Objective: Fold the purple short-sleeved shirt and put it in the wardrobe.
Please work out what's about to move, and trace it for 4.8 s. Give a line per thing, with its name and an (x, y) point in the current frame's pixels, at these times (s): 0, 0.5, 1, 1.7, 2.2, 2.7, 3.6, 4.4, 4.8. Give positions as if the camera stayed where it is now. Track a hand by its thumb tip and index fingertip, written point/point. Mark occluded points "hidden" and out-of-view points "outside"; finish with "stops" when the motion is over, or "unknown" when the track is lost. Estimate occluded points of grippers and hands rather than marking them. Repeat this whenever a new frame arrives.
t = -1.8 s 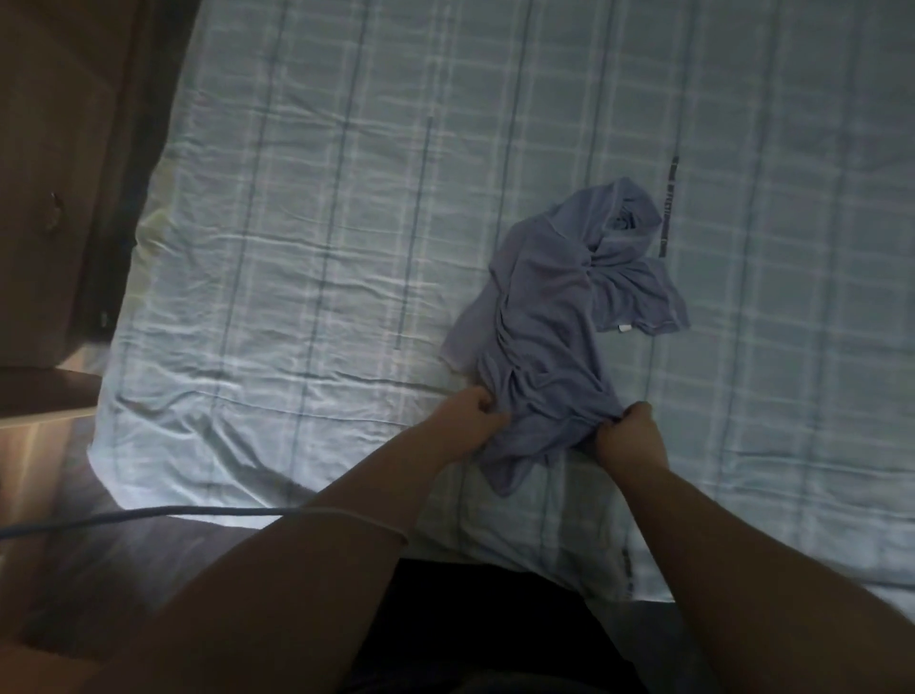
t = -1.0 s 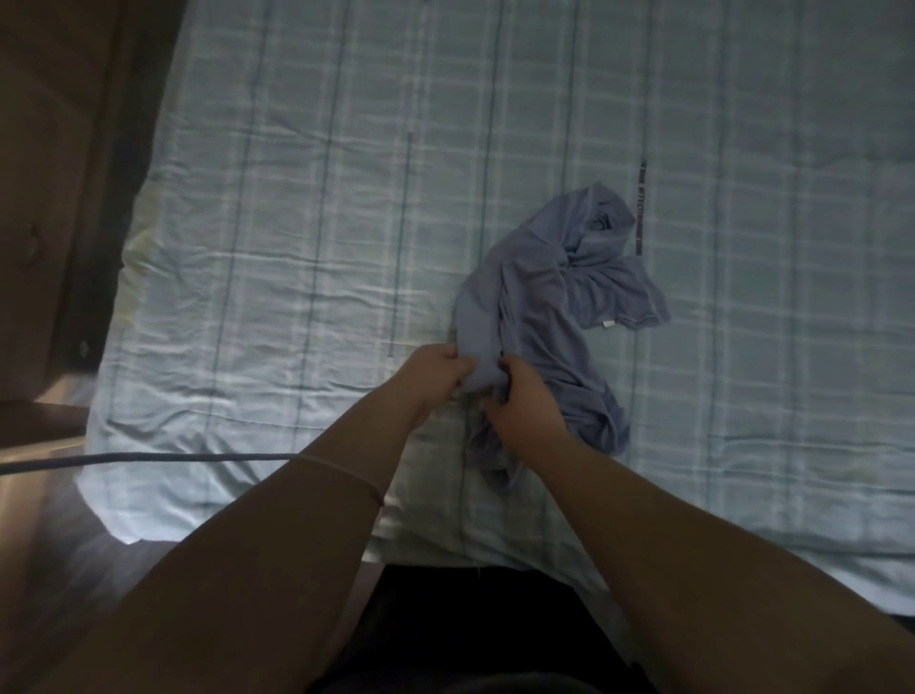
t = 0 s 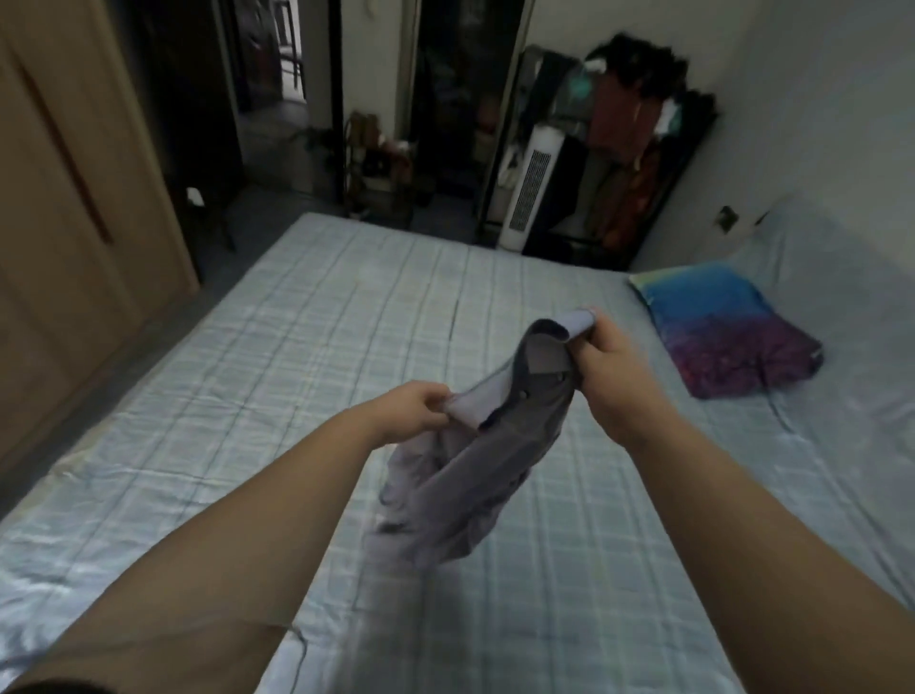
purple short-sleeved shirt: (479, 458) (660, 434) (708, 283) (680, 257) (712, 297) (743, 338) outside (566, 569) (510, 546)
left hand: (448, 425)/(454, 419) (619, 143)/(593, 183) outside outside outside outside (460, 160)/(450, 213) (462, 386)/(455, 393) (445, 400)/(442, 405)
right hand: (565, 333)/(553, 331) (861, 178)/(833, 189) outside outside outside outside outside (652, 410)/(653, 418) (575, 422)/(576, 426)

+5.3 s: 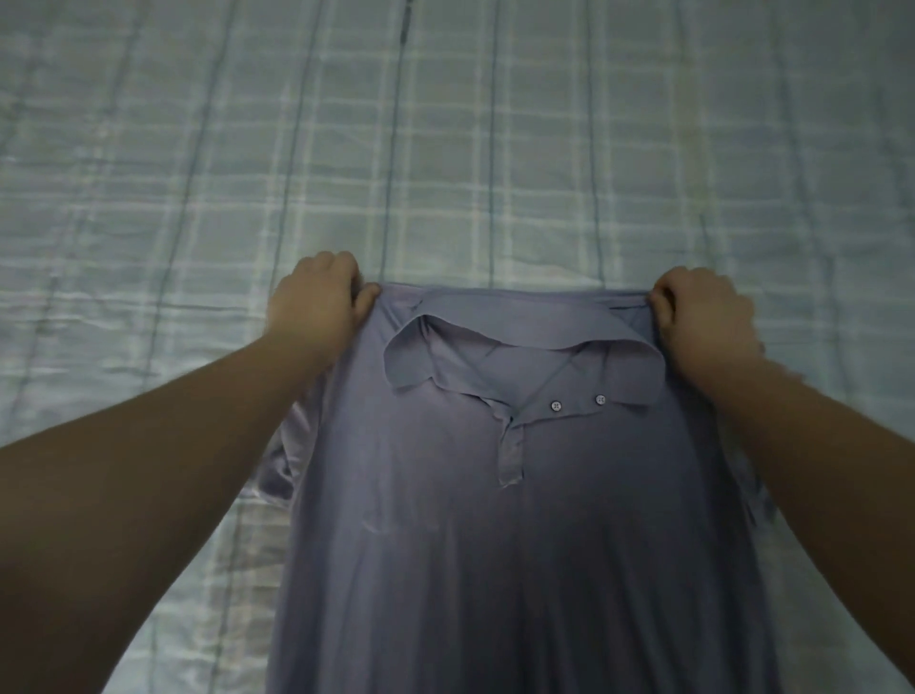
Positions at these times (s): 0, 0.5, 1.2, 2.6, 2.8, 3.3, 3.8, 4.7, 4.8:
purple short-sleeved shirt: (518, 558) (517, 561) (496, 569) (424, 556) (411, 552) (449, 553) (432, 564) (447, 567) (448, 564)
left hand: (372, 284)/(349, 291) (475, 353)/(473, 312) (405, 396)/(417, 360) (195, 441)/(201, 445) (164, 424)/(154, 440) (182, 437)/(197, 455) (137, 429)/(143, 438) (194, 445)/(168, 461) (232, 443)/(208, 452)
right hand: (663, 294)/(673, 298) (569, 340)/(573, 301) (541, 383)/(547, 335) (273, 439)/(287, 385) (286, 429)/(299, 382) (267, 442)/(285, 381) (261, 383)/(280, 329) (270, 431)/(294, 380) (329, 429)/(344, 375)

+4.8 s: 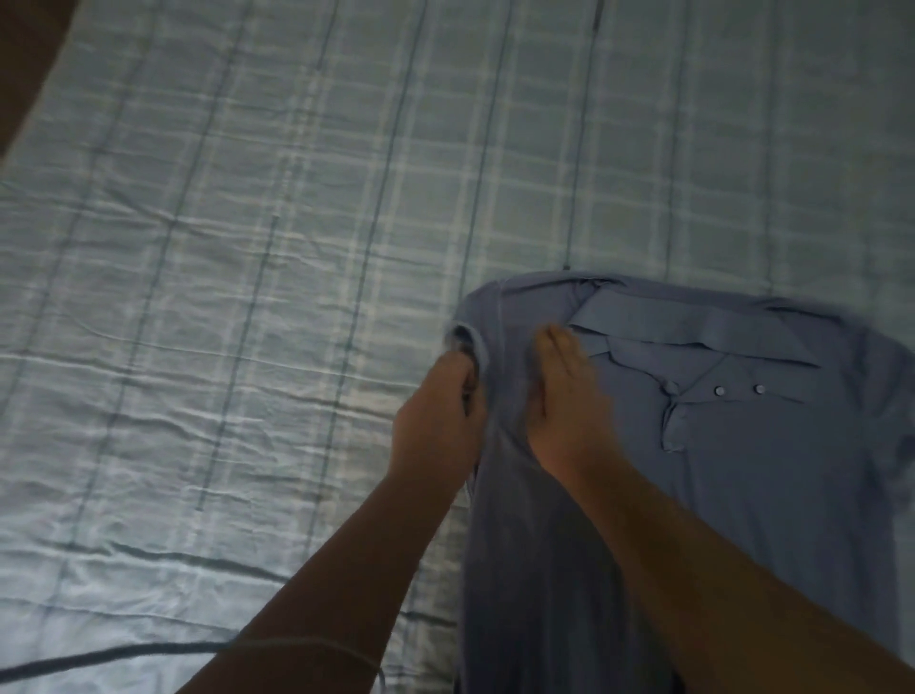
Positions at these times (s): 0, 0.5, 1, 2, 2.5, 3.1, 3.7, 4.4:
purple short-sleeved shirt: (679, 501) (698, 515) (679, 529) (698, 541) (725, 543) (723, 541) (674, 535) (680, 587)
left hand: (480, 382)/(465, 386) (554, 463)/(549, 429) (549, 497)/(525, 440) (911, 493)/(890, 469) outside (840, 516)/(849, 527) (848, 563)/(834, 498) outside/(579, 673)
right hand: (540, 382)/(545, 337) (587, 412)/(575, 372) (588, 403)/(577, 360) outside outside (910, 385)/(881, 381) (828, 410)/(828, 366) outside

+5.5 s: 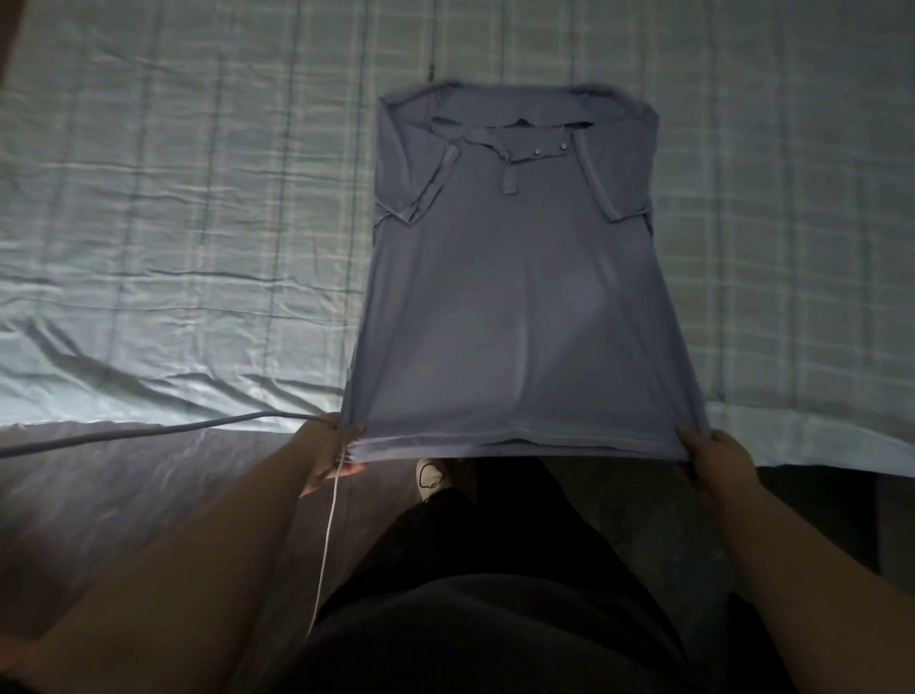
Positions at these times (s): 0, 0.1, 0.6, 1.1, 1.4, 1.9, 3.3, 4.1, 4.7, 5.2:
purple short-sleeved shirt: (518, 286) (517, 296) (521, 260) (524, 203) (514, 191) (514, 196) (517, 193) (511, 195) (511, 190) (516, 183)
left hand: (365, 428)/(367, 428) (362, 448)/(365, 444) (347, 360)/(360, 364) (362, 160)/(367, 157) (366, 106)/(374, 99) (375, 102)/(382, 100) (423, 224)/(418, 195) (526, 178)/(525, 179) (663, 149)/(624, 132) (639, 130)/(633, 132)
right hand: (677, 427)/(677, 438) (677, 442)/(680, 455) (700, 358)/(692, 362) (696, 164)/(685, 156) (669, 106)/(667, 96) (644, 64)/(644, 96) (593, 219)/(608, 192) (642, 235)/(648, 225) (631, 239)/(647, 245) (632, 230)/(645, 235)

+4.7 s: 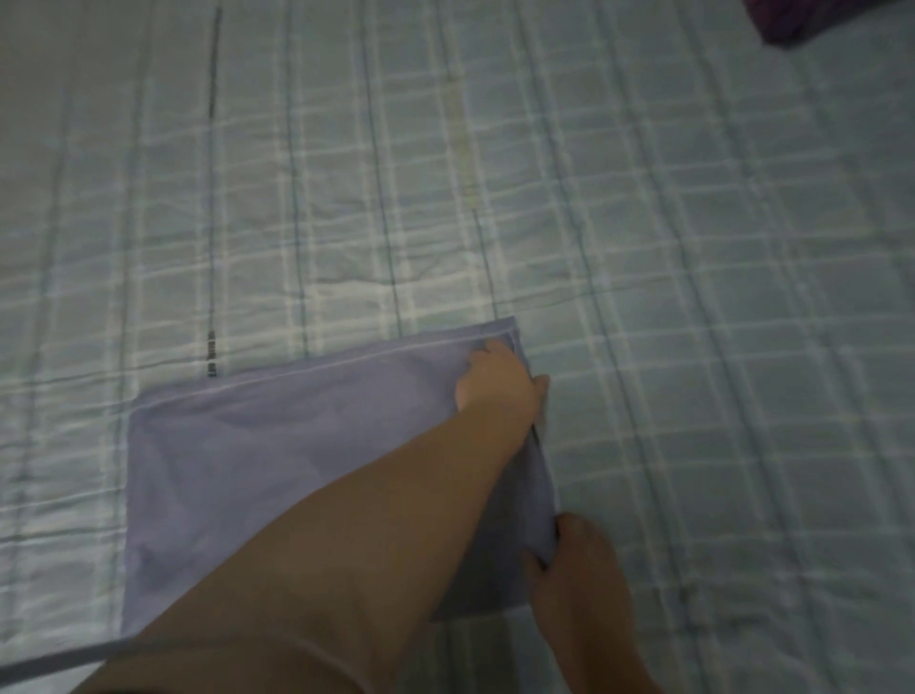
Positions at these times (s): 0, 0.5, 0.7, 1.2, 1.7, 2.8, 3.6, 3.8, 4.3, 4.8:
purple short-sleeved shirt: (343, 479) (339, 481) (322, 490) (220, 502) (225, 510) (217, 507) (218, 637) (165, 639) (220, 552) (230, 549)
left hand: (542, 373)/(488, 351) (496, 370)/(492, 364) (468, 357)/(465, 356) (136, 404)/(149, 379) (113, 458)/(115, 425) (151, 665)/(204, 598) outside outside (119, 508)/(112, 496) (194, 564)/(183, 510)
right hand: (522, 544)/(550, 543) (517, 535)/(535, 549) (491, 553)/(495, 551) (111, 658)/(110, 620) outside/(111, 631) (301, 626)/(282, 576) outside outside (314, 470)/(324, 487) (260, 539)/(281, 480)

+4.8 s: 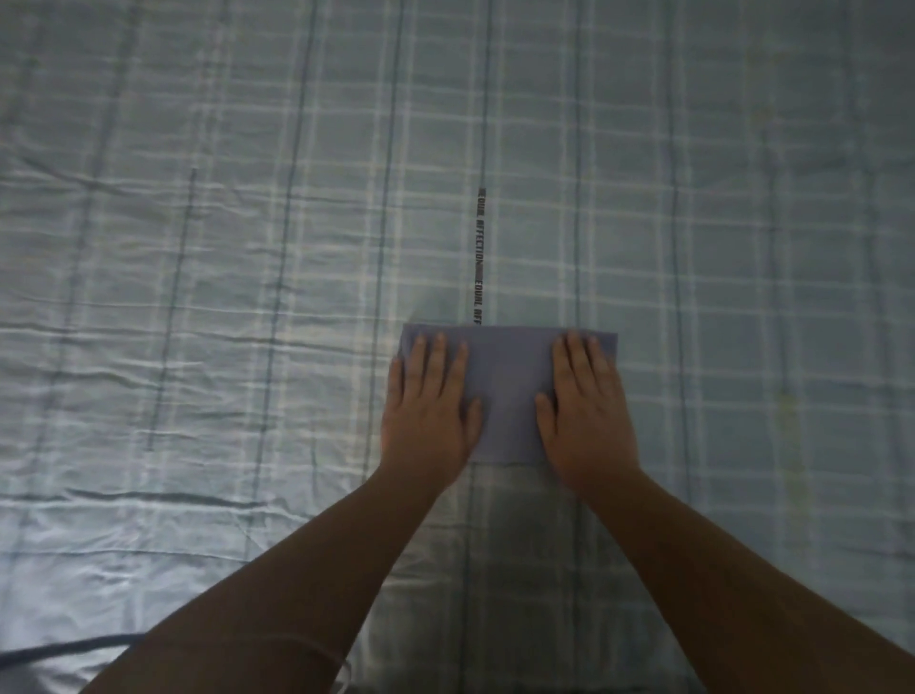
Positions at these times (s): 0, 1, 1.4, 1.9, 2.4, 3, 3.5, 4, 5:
purple short-sleeved shirt: (508, 395) (512, 398) (596, 413) hidden hidden hidden hidden hidden hidden
left hand: (473, 400)/(456, 351) (441, 393)/(430, 402) (383, 386)/(387, 368) unknown
right hand: (543, 392)/(564, 344) (584, 390)/(584, 399) (821, 380)/(789, 381) unknown

